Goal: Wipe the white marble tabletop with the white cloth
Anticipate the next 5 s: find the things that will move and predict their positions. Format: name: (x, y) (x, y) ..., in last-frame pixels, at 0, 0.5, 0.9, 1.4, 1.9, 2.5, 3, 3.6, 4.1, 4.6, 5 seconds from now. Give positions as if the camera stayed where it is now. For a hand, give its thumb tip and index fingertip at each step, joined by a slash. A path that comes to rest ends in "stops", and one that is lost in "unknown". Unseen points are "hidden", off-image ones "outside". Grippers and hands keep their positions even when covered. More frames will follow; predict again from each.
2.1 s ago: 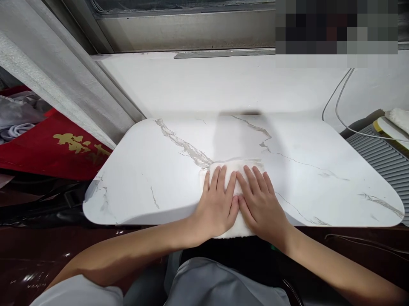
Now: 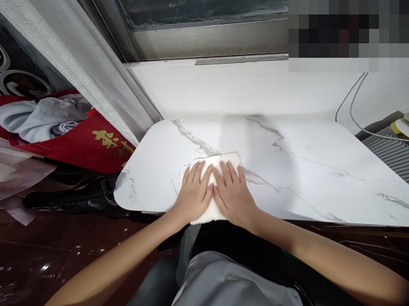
white folded cloth: (212, 187) (203, 171) (201, 139) (198, 128) (196, 131) (172, 185) (156, 184) (173, 134) (175, 128) (169, 133) (156, 155)
left hand: (210, 184)/(212, 167) (202, 168)/(202, 154) (200, 135)/(200, 127) (197, 123)/(198, 117) (194, 128)/(194, 121) (168, 184)/(172, 167) (153, 178)/(160, 165) (172, 129)/(175, 124) (174, 120)/(177, 116) (167, 126)/(171, 122) (153, 148)/(158, 140)
right hand: (215, 189)/(213, 169) (206, 170)/(204, 155) (204, 136)/(201, 127) (201, 123)/(198, 117) (197, 129)/(196, 121) (168, 191)/(170, 170) (152, 187)/(154, 169) (172, 133)/(172, 125) (176, 122)/(174, 116) (167, 132)/(169, 123) (152, 155)/(154, 143)

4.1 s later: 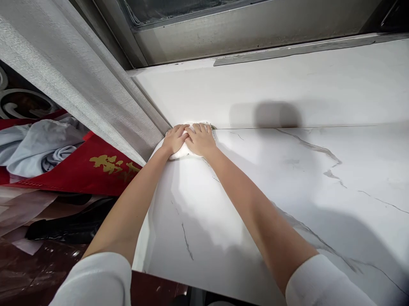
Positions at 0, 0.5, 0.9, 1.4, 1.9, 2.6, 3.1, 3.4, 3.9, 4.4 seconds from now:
white folded cloth: (187, 142) (181, 149) (165, 180) (162, 239) (186, 188) (216, 144) (218, 176) (229, 233) (247, 227) (255, 149)
left hand: (186, 132)/(190, 127) (178, 142)/(183, 134) (162, 172)/(168, 159) (154, 232)/(163, 205) (184, 183)/(185, 168) (215, 137)/(215, 128) (215, 173)/(216, 157) (224, 229)/(226, 198) (250, 217)/(244, 190) (253, 141)/(254, 131)
right hand: (188, 137)/(186, 128) (179, 150)/(180, 137) (160, 184)/(163, 165) (155, 259)/(158, 219) (186, 187)/(186, 169) (220, 139)/(218, 130) (221, 178)/(218, 160) (231, 235)/(224, 203) (251, 222)/(244, 197) (262, 143)/(256, 133)

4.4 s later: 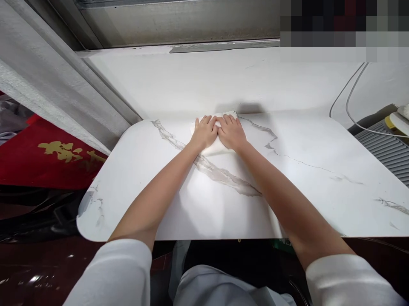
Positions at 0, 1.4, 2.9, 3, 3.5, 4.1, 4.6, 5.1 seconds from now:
white folded cloth: (217, 133) (259, 219) (264, 126) (266, 128) (283, 169) (306, 192) (305, 143) (307, 128)
left hand: (214, 125)/(216, 118) (264, 210)/(258, 182) (269, 118)/(267, 111) (270, 119)/(268, 113) (291, 162)/(287, 147) (319, 187)/(309, 165) (314, 136)/(308, 126) (314, 119)/(309, 111)
right hand: (221, 127)/(217, 119) (267, 210)/(258, 185) (272, 115)/(266, 110) (272, 117)/(267, 112) (293, 159)/(287, 147) (321, 175)/(307, 162) (315, 132)/(307, 124) (314, 116)/(306, 109)

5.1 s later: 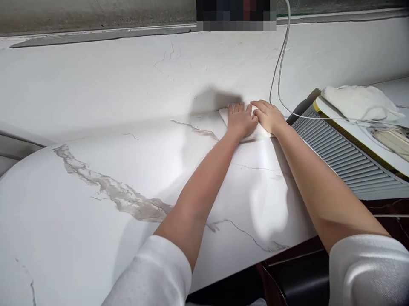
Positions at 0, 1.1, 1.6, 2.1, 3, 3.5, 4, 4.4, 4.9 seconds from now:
white folded cloth: (252, 123) (303, 188) (307, 212) (293, 198) (230, 126) (229, 132) (241, 193) (242, 215) (213, 162)
left hand: (254, 114)/(250, 106) (317, 185)/(304, 159) (325, 220)/(313, 186) (298, 198)/(294, 172) (230, 117)/(232, 109) (231, 127)/(231, 115) (249, 195)/(245, 168) (251, 216)/(247, 184) (215, 153)/(215, 139)

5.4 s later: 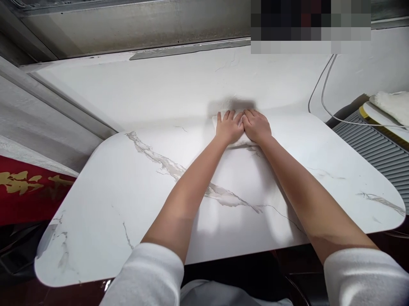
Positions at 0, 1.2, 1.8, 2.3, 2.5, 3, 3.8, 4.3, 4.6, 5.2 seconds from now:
white folded cloth: (240, 129) (243, 200) (234, 204) (215, 143) (214, 136) (213, 135) (200, 217) (189, 202) (178, 152) (178, 137)
left hand: (244, 120)/(242, 113) (249, 196)/(245, 172) (242, 199)/(234, 173) (213, 136)/(213, 126) (211, 128)/(212, 119) (210, 130)/(210, 120) (200, 213)/(200, 186) (189, 199)/(189, 176) (175, 150)/(177, 137) (173, 132)/(176, 122)
right hand: (245, 117)/(242, 111) (249, 188)/(244, 168) (243, 193)/(232, 171) (217, 134)/(214, 126) (215, 126)/(212, 119) (215, 128)/(213, 120) (204, 212)/(200, 185) (193, 198)/(188, 176) (181, 148)/(178, 137) (178, 131)/(177, 122)

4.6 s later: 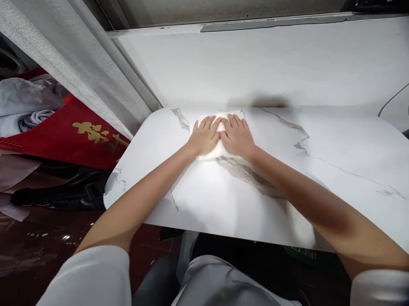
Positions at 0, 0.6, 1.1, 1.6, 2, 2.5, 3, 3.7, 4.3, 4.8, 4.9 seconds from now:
white folded cloth: (219, 135) (219, 120) (212, 148) (191, 201) (185, 169) (182, 126) (177, 118) (162, 127) (152, 158) (146, 185) (144, 189)
left hand: (218, 132)/(220, 120) (216, 114)/(219, 105) (210, 142)/(212, 129) (190, 199)/(194, 174) (181, 164)/(185, 148) (179, 121)/(181, 111) (177, 113)/(180, 104) (160, 123)/(164, 114) (150, 152)/(155, 139) (141, 177)/(148, 159) (138, 183)/(146, 163)
right hand: (223, 131)/(221, 120) (222, 114)/(220, 105) (215, 144)/(214, 129) (193, 199)/(193, 173) (186, 165)/(187, 147) (182, 121)/(184, 111) (179, 112)/(181, 104) (161, 124)/(166, 113) (151, 156)/(156, 140) (139, 185)/(148, 161) (136, 191)/(145, 165)

